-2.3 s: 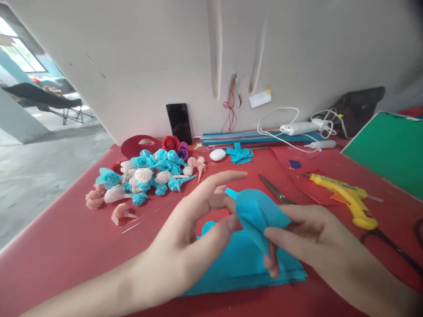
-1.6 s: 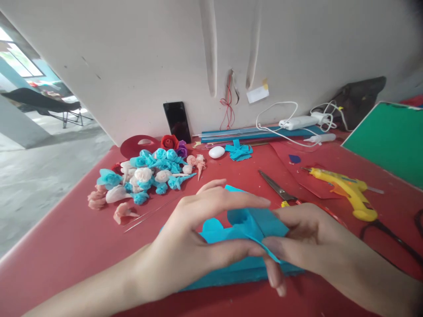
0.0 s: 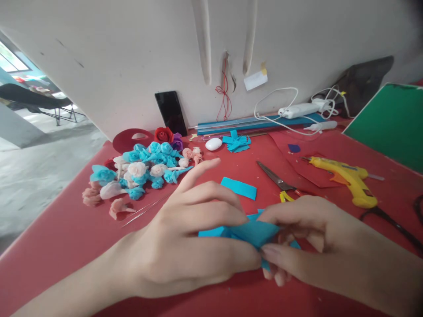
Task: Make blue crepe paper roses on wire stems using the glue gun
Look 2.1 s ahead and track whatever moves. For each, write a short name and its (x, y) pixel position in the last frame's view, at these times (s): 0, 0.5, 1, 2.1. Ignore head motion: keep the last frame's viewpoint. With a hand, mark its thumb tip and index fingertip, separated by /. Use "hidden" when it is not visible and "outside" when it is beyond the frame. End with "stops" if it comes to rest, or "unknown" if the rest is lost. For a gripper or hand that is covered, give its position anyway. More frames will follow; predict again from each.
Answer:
blue crepe paper rose on wire stem: (252, 234) (252, 235) (248, 244) (260, 233)
right hand: (255, 251)/(252, 261) (252, 249)/(253, 262) (257, 245)/(255, 263) (252, 260)/(258, 268)

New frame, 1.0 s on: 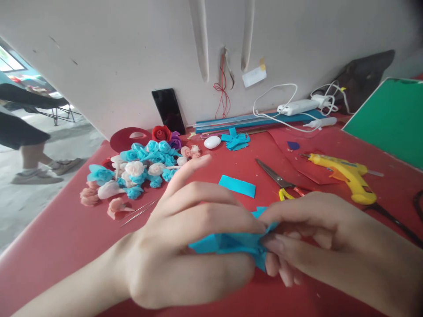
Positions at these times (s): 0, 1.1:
blue crepe paper rose on wire stem: (246, 243) (257, 232)
right hand: (255, 244)/(253, 261) (250, 258)/(256, 267)

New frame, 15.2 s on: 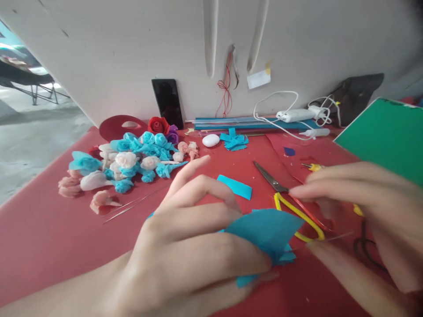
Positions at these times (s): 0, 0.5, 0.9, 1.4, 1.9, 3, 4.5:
blue crepe paper rose on wire stem: (263, 234) (266, 238) (266, 239) (263, 237) (252, 232) (253, 234) (240, 223)
left hand: (255, 253)/(268, 266) (271, 260)/(270, 270) (271, 264)/(269, 273) (266, 254)/(271, 255) (263, 255)/(266, 188) (277, 252)/(271, 235) (266, 238)/(253, 232)
right hand: (310, 231)/(298, 197) (284, 246)/(285, 250) (281, 244)/(284, 262) (288, 241)/(305, 262) (272, 244)/(289, 255) (270, 242)/(272, 245) (253, 237)/(249, 252)

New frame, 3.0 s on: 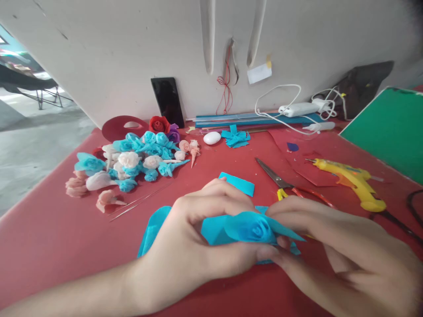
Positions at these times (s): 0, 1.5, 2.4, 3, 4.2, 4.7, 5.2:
blue crepe paper rose on wire stem: (254, 230) (242, 219) (243, 214) (242, 214) (256, 210) (242, 228) (240, 227)
left hand: (279, 247)/(272, 231) (267, 233)/(255, 227) (266, 234)/(264, 241) (260, 229)/(265, 238) (268, 235)/(268, 232) (266, 241)/(269, 233) (253, 234)/(268, 233)
right hand: (272, 238)/(274, 240) (255, 233)/(251, 247) (265, 229)/(261, 256) (265, 240)/(261, 258) (265, 219)/(287, 263) unknown

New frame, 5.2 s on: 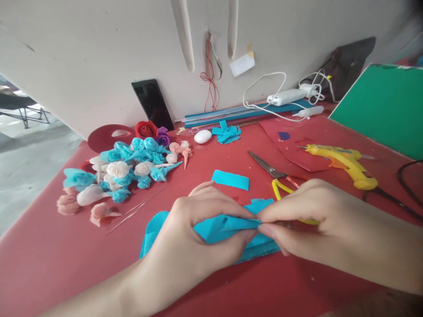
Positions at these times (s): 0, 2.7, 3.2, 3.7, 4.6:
blue crepe paper rose on wire stem: (233, 225) (244, 225) (233, 205) (216, 191) (259, 183)
yellow glue gun: hidden (339, 155) (384, 127) (349, 175) (358, 158)
left hand: (245, 231)/(259, 228) (255, 230)/(256, 227) (248, 209)/(247, 208) (233, 195)/(233, 192) (277, 181)/(278, 183)
right hand: (270, 229)/(283, 243) (343, 156)/(340, 154) (371, 154)/(368, 143) (315, 224)/(315, 198) (278, 188)/(304, 195)

